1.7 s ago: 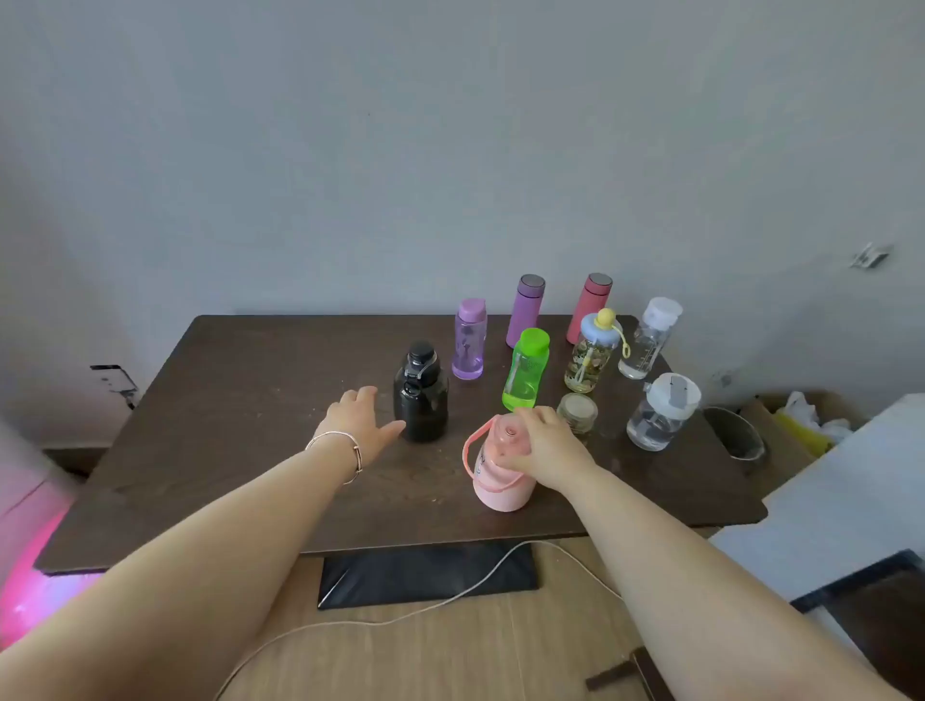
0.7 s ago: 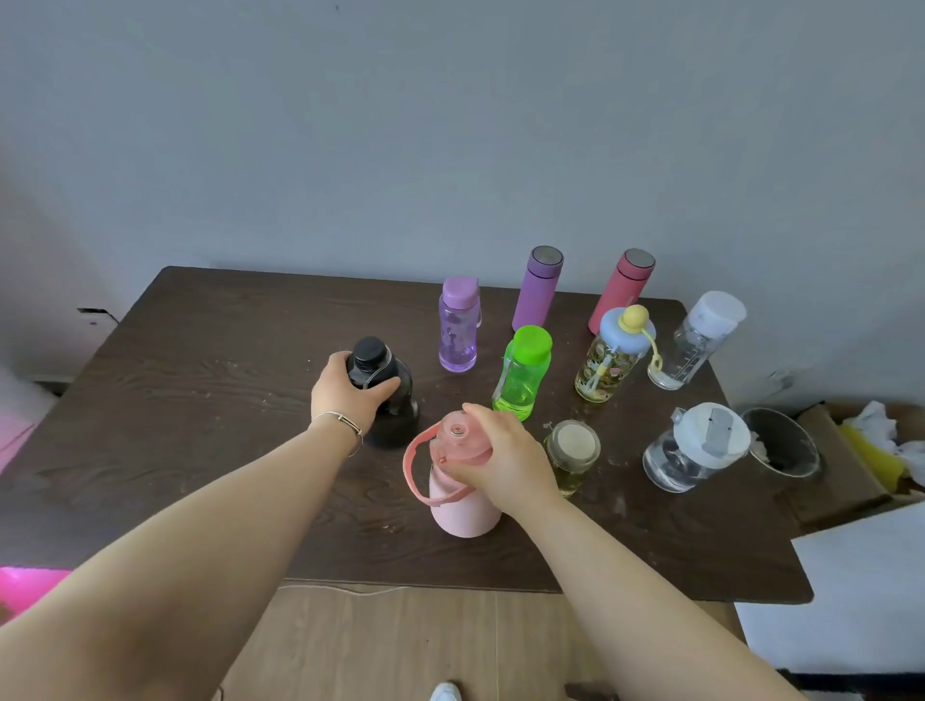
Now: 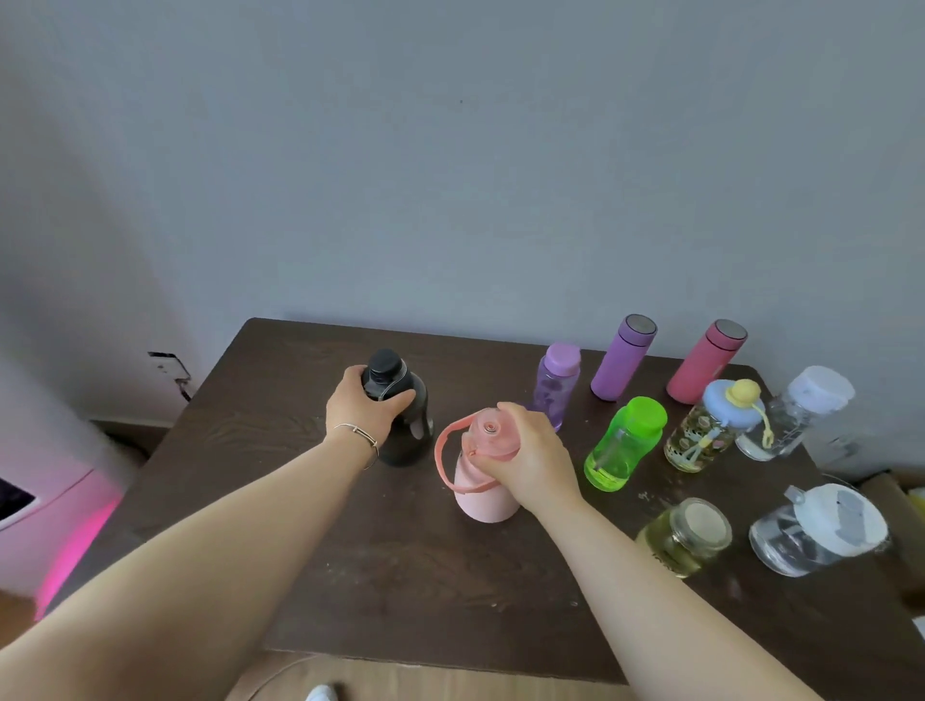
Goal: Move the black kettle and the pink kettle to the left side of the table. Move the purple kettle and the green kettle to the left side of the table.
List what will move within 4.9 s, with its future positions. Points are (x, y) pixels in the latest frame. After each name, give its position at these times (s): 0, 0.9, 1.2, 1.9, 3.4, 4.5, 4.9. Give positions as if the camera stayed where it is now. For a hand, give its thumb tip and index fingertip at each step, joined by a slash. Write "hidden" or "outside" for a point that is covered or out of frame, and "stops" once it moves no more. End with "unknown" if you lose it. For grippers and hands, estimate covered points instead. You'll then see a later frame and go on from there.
black bottle: (399, 412) (255, 315) (262, 306) (272, 310) stops
pink jug with handle: (487, 468) (349, 335) (337, 318) stops
left hand: (409, 390)/(374, 370) (260, 300)/(238, 285) (265, 291)/(244, 277) (274, 292)/(255, 278) (411, 384)/(402, 330) (561, 391)/(551, 342) (564, 386)/(553, 343)
right hand: (468, 454)/(495, 411) (321, 309)/(354, 284) (313, 297)/(340, 270) (314, 310)/(339, 280) (502, 420)/(537, 378) (614, 433)/(641, 395) (615, 431)/(644, 394)

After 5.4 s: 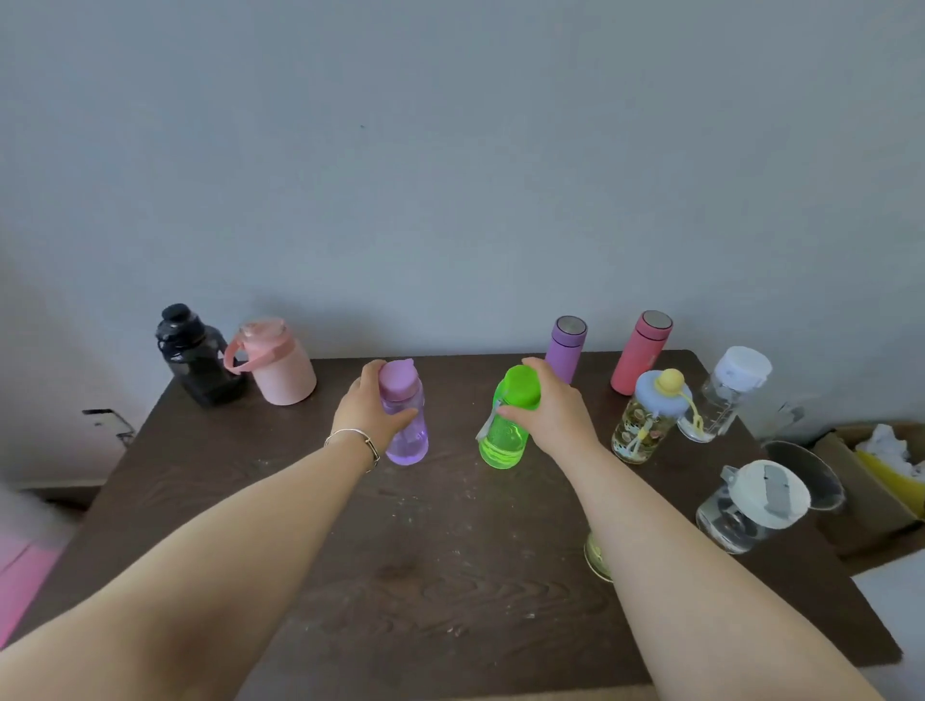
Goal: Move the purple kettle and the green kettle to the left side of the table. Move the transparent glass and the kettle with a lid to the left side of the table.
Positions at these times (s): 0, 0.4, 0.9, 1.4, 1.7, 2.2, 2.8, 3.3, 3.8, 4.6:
translucent purple bottle: (405, 412) (289, 420) (174, 425) (136, 417) (152, 414) (173, 401) stops
green bottle: (509, 418) (427, 419) (321, 417) (267, 415) (267, 416) (270, 405) (273, 404) (269, 403) (272, 413) (272, 413)
left hand: (412, 412)/(389, 369) (294, 418)/(261, 372) (164, 424)/(143, 381) (120, 417)/(106, 374) (142, 417)/(123, 375) (165, 400)/(145, 361) (163, 404)/(143, 361) (149, 411)/(143, 357) (179, 424)/(180, 367) (478, 518)/(482, 444)
right hand: (498, 410)/(521, 366) (406, 415)/(429, 365) (263, 409)/(299, 359) (198, 405)/(230, 360) (203, 404)/(230, 364) (212, 393)/(235, 357) (218, 393)/(238, 348) (225, 408)/(241, 353) (267, 420)/(285, 364) (584, 503)/(616, 451)

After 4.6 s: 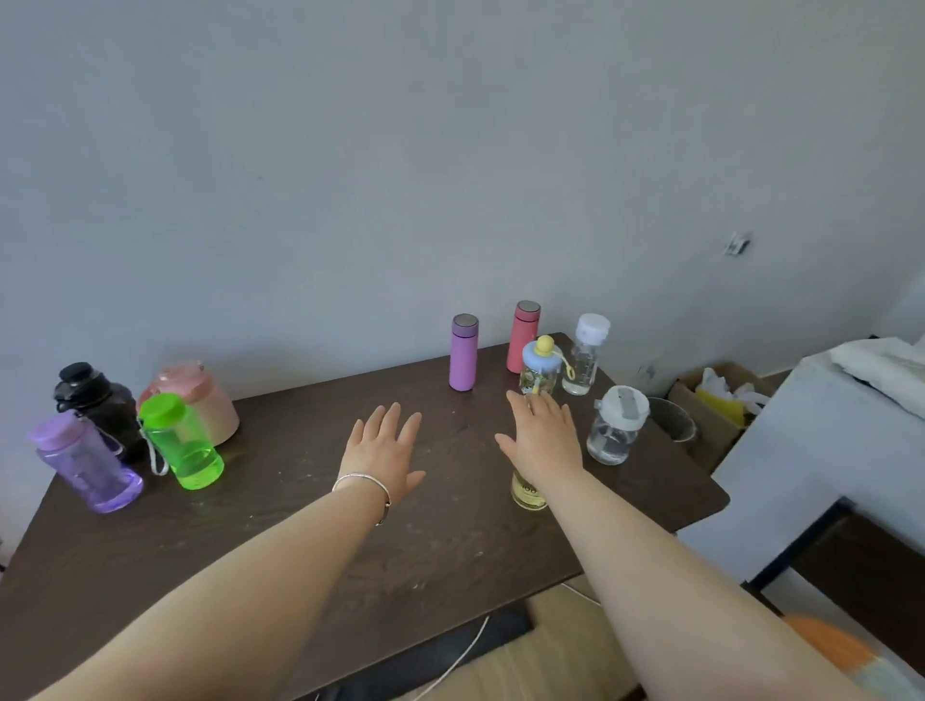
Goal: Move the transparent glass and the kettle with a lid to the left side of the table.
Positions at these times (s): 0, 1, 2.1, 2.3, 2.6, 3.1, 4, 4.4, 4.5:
glass jar with metal lid: (528, 490) (528, 490) (535, 475) (529, 473) (514, 467) (411, 472) (99, 523) (86, 532) (91, 534)
wide clear jug with white and grey lid: (616, 425) (616, 425) (617, 433) (620, 442) (607, 451) (504, 453) (190, 483) (168, 486) (168, 489)
left hand: (424, 467)/(415, 409) (549, 479)/(553, 425) (544, 477)/(551, 424) (541, 476)/(538, 424) (533, 471)/(516, 419) (431, 476)/(400, 424) (70, 531)/(48, 477) (60, 535)/(36, 487) (67, 535)/(43, 489)
right hand: (500, 430)/(514, 388) (613, 417)/(638, 387) (605, 435)/(630, 400) (607, 443)/(635, 409) (596, 456)/(621, 415) (496, 465)/(510, 416) (161, 497)/(183, 440) (141, 502)/(158, 448) (142, 504)/(159, 450)

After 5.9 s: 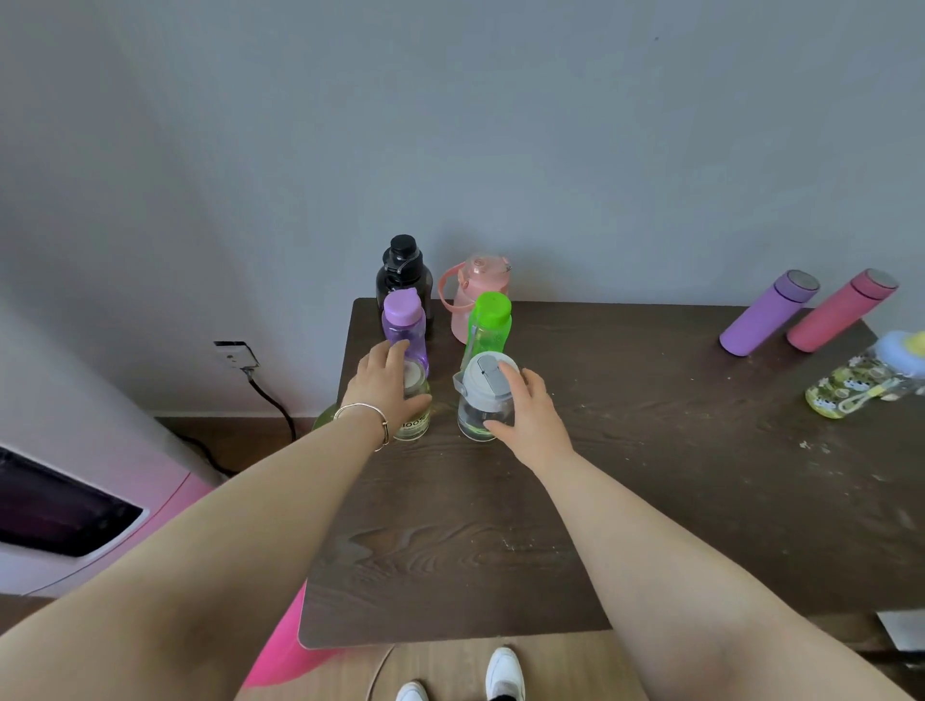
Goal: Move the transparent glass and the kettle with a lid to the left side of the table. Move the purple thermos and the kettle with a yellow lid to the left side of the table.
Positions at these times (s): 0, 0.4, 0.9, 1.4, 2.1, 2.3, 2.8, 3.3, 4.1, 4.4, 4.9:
purple thermos: (767, 312) (767, 312) (767, 312) (767, 312) (767, 312) (772, 313) (766, 314) (800, 327) (723, 419) (642, 445) (469, 467)
patterned bottle with blue and yellow lid: (864, 376) (864, 376) (864, 376) (864, 376) (864, 376) (865, 375) (868, 375) (893, 377) (850, 441) (766, 455) (594, 474)
left hand: (429, 399)/(404, 342) (492, 398)/(491, 338) (656, 425)/(654, 363) (833, 414)/(832, 353) (811, 331)/(801, 283) (798, 321)/(774, 278) (795, 316)/(768, 297) (826, 334)/(800, 310) (741, 428)/(703, 396) (658, 450)/(620, 419) (485, 471)/(451, 429)
right hand: (488, 423)/(502, 364) (564, 411)/(589, 367) (768, 452)/(793, 406) outside (916, 362)/outside (884, 362)/outside (870, 367)/(922, 340) (893, 370)/outside (846, 438)/(881, 391) (756, 450)/(794, 400) (577, 466)/(619, 413)

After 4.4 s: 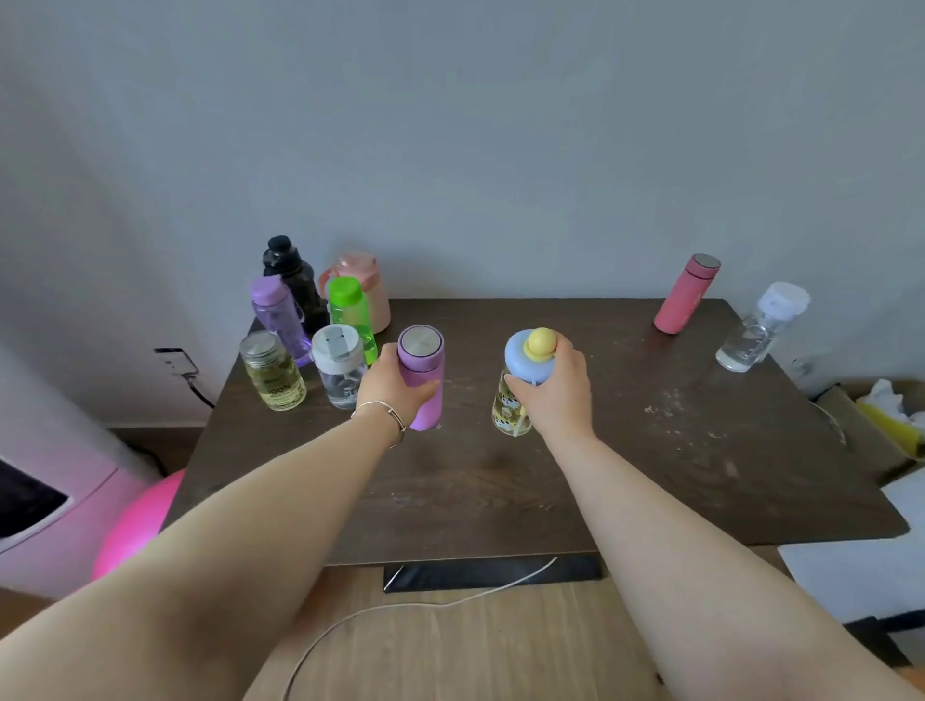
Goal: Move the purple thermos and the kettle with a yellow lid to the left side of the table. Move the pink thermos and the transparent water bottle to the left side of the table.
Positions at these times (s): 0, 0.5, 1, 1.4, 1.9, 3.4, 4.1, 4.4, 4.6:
purple thermos: (422, 379) (294, 400) (263, 414) stops
patterned bottle with blue and yellow lid: (522, 383) (387, 401) (328, 412) stops
left hand: (437, 383)/(410, 361) (292, 405)/(271, 374) (253, 418)/(233, 393) (255, 417)/(232, 393) (249, 408)/(223, 365) (619, 411)/(618, 354) (679, 327)/(687, 283) (689, 295)/(695, 257) (700, 291)/(701, 248)
right hand: (511, 378)/(545, 337) (364, 396)/(403, 354) (300, 411)/(335, 367) (300, 413)/(334, 368) (295, 414)/(342, 365) (737, 439)/(761, 389) (781, 362)/(819, 328) (774, 333)/(816, 303) (773, 317)/(816, 290)

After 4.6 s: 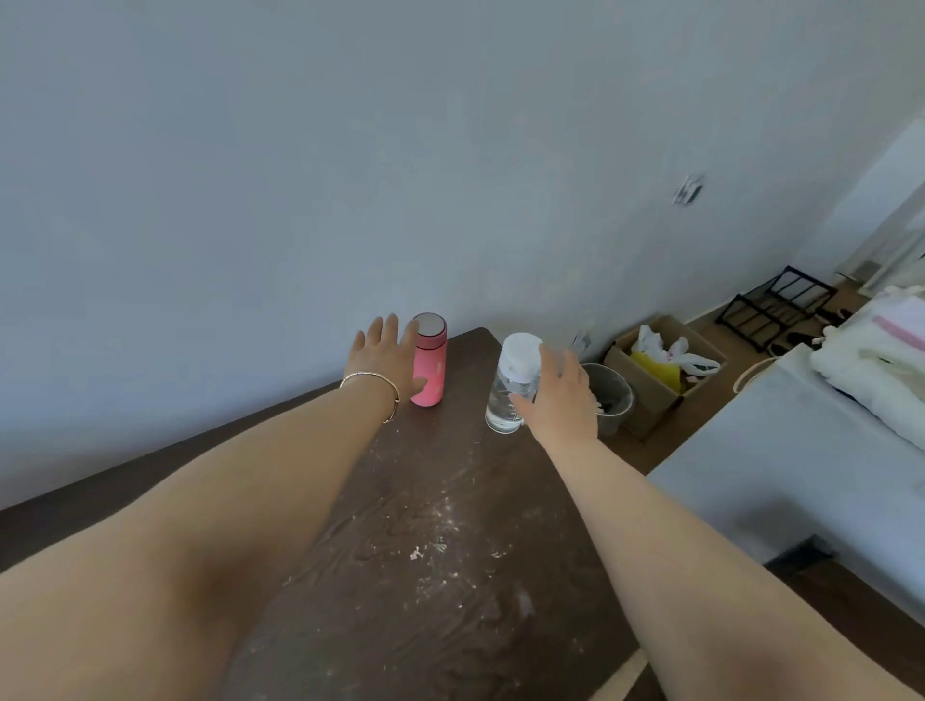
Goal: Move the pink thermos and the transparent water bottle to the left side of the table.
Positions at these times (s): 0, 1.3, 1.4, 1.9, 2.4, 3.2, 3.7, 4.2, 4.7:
pink thermos: (428, 360) (387, 431) (376, 448) (279, 615) outside outside outside outside outside
clear bottle with white cap: (513, 383) (496, 415) (489, 431) (441, 544) outside outside outside outside outside
left hand: (424, 379)/(409, 319) (402, 434)/(372, 405) (389, 452)/(358, 423) (299, 638)/(239, 587) outside outside outside outside outside
right hand: (511, 395)/(545, 348) (479, 416)/(529, 365) (470, 439)/(522, 383) (422, 630)/(475, 521) outside outside unknown

